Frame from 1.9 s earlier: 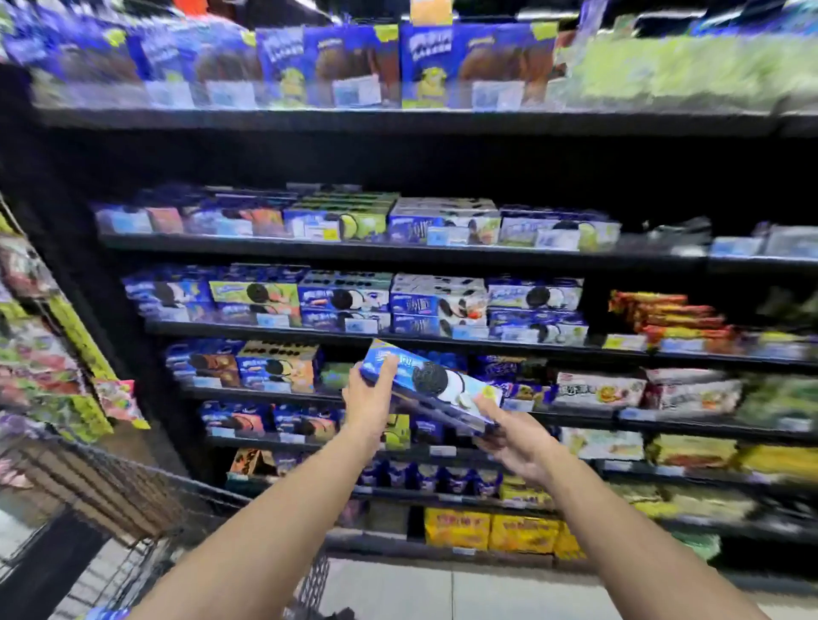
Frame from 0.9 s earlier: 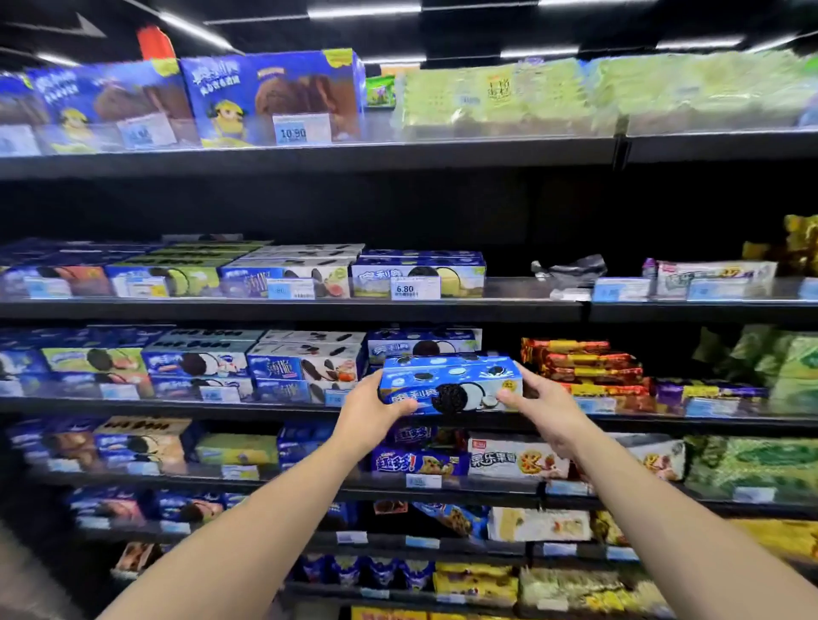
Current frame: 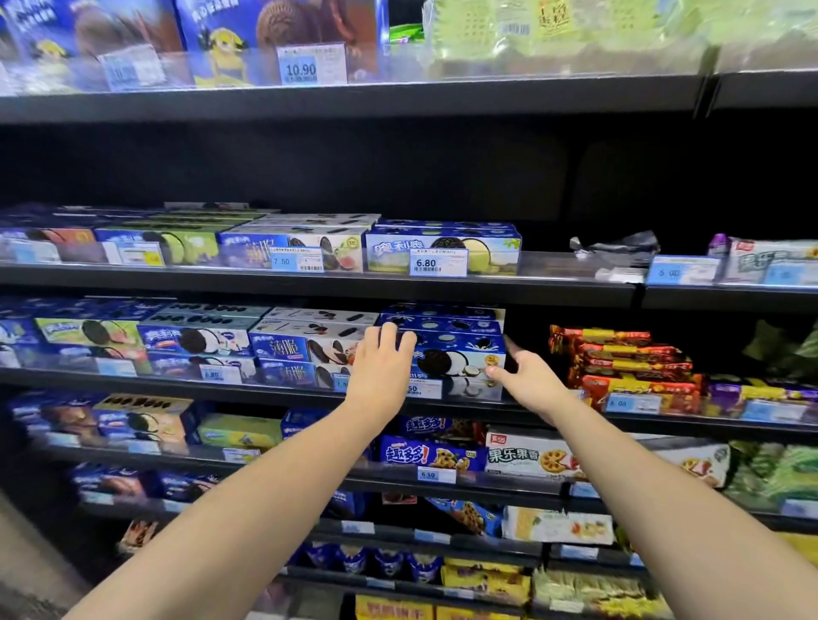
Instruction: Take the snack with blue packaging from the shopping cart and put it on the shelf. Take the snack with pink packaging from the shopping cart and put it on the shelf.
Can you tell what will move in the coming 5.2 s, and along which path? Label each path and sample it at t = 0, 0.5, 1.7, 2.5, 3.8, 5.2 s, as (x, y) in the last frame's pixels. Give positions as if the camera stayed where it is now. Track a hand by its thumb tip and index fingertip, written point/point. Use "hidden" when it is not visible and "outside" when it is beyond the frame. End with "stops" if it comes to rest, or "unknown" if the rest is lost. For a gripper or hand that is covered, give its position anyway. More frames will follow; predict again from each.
left hand: (392, 374)/(405, 338) (411, 409)/(404, 395) outside outside outside outside
right hand: (485, 366)/(497, 336) (486, 394)/(497, 373) outside outside outside outside

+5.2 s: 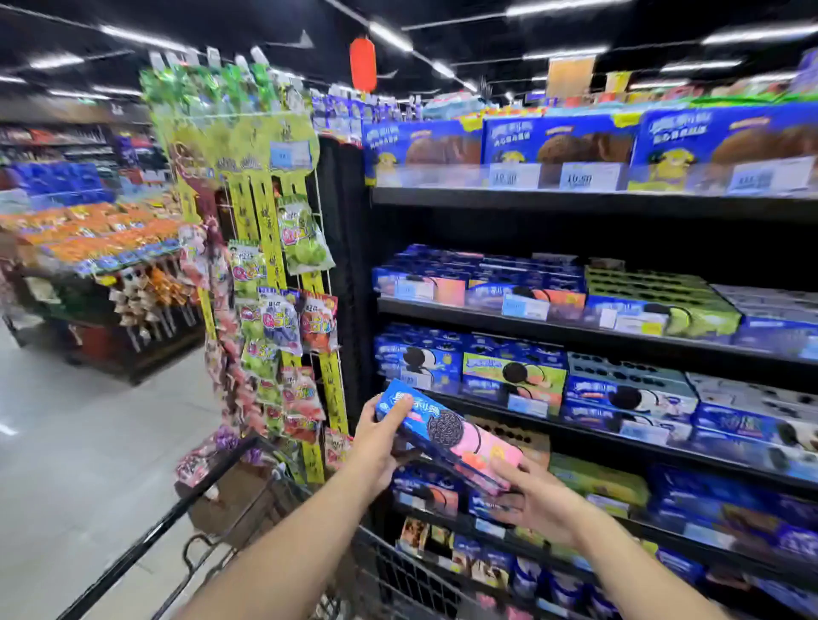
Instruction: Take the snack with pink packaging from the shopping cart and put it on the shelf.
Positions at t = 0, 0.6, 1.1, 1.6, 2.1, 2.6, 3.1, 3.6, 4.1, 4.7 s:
light pink and blue Oreo box: (449, 437) (434, 256) (417, 259) stops
left hand: (413, 403)/(403, 401) (401, 258)/(383, 253) (407, 284)/(403, 262) (404, 286)/(401, 264) (403, 310)/(404, 291) (413, 455)/(416, 442) outside outside outside outside
right hand: (488, 473)/(484, 460) (456, 277)/(478, 252) (444, 270)/(477, 240) (461, 274)/(475, 269) (459, 292)/(466, 283) (444, 465)/(449, 459) outside outside outside outside

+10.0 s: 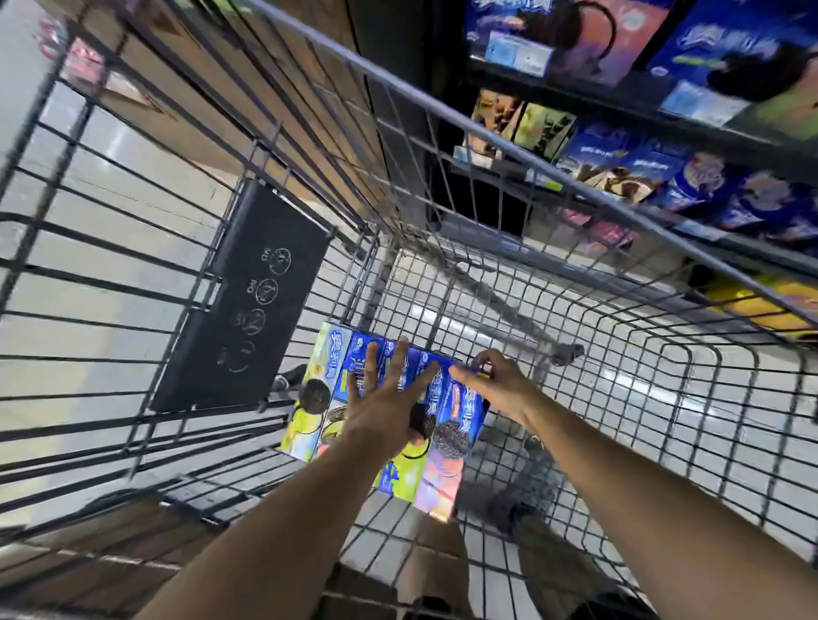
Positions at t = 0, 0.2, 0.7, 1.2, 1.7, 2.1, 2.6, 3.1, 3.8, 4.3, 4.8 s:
pink, purple and blue Oreo box: (450, 441) (453, 439) (497, 440) hidden hidden hidden hidden hidden hidden hidden hidden
left hand: (416, 434)/(432, 359) (414, 435)/(433, 358) (437, 375)/(435, 364) unknown
right hand: (450, 371)/(468, 373) (451, 412)/(484, 369) (476, 459)/(493, 395) unknown

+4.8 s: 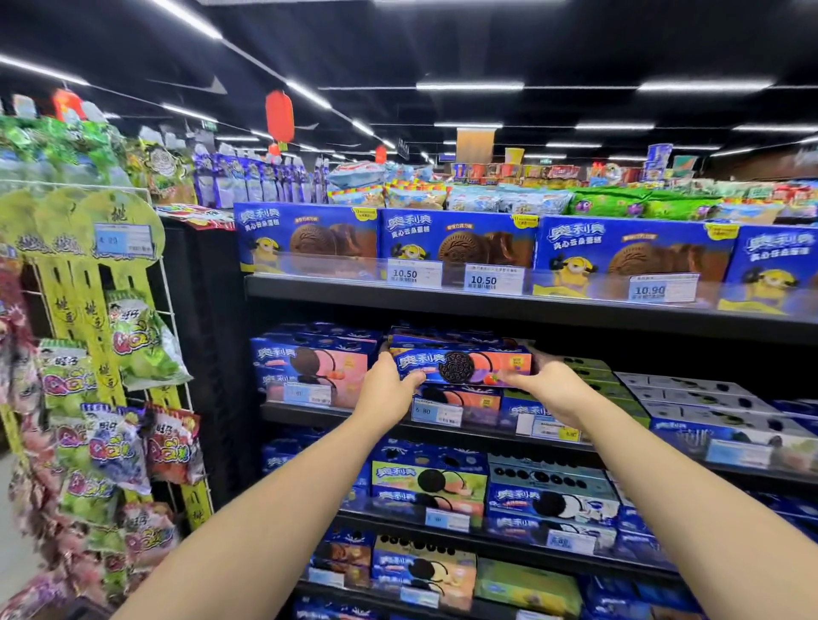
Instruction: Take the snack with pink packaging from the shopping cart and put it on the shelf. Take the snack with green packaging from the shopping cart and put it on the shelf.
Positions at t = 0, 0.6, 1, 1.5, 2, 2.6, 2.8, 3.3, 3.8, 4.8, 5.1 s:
pink, purple and blue Oreo box: (461, 366) (439, 373) stops
green and blue Oreo box: outside outside outside outside outside outside outside outside outside (472, 526) (553, 485)
left hand: (420, 371)/(401, 363) (434, 415)/(429, 384) (424, 425)/(420, 396) (390, 560)/(392, 526) outside outside outside outside outside (429, 493)/(413, 489) (514, 483)/(468, 439)
right hand: (493, 374)/(517, 344) (482, 387)/(506, 341) (486, 398)/(496, 388) (459, 570)/(461, 521) outside outside outside outside outside (530, 589)/(547, 526) (628, 557)/(624, 478)

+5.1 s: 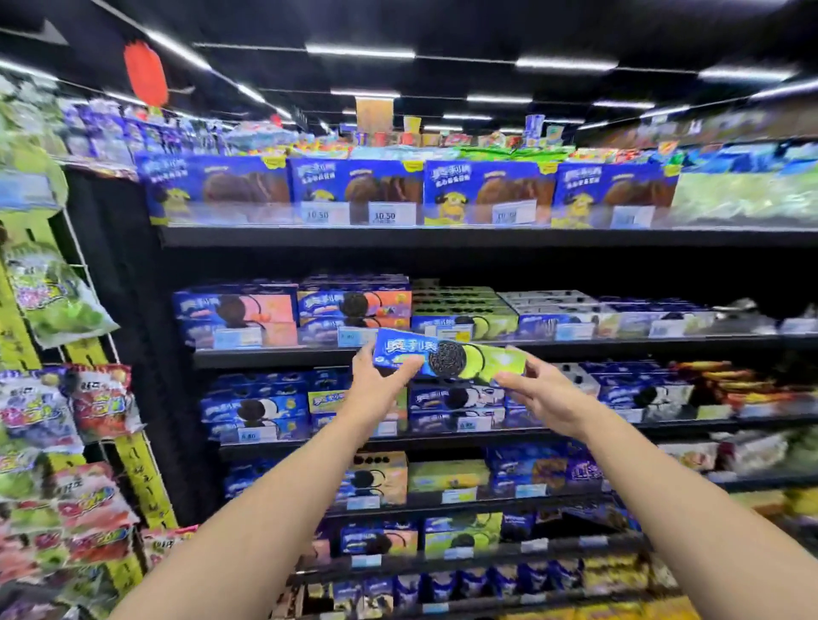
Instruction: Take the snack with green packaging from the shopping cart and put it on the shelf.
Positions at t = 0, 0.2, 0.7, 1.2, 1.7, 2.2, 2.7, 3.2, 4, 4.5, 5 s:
green and blue Oreo box: (449, 359) (487, 326) (508, 297) (486, 301) (467, 299) (466, 295) (466, 295) hidden hidden hidden hidden
left hand: (419, 357)/(385, 343) (453, 341)/(439, 319) (483, 310)/(463, 301) (463, 313)/(442, 282) (457, 323)/(449, 305) (413, 378)/(410, 362) (250, 619)/(251, 597) outside outside outside outside
right hand: (495, 386)/(499, 352) (531, 345)/(528, 305) (542, 306)/(537, 285) (518, 306)/(518, 263) (510, 304)/(513, 269) (489, 360)/(491, 337) (307, 616)/(307, 570) outside outside outside outside

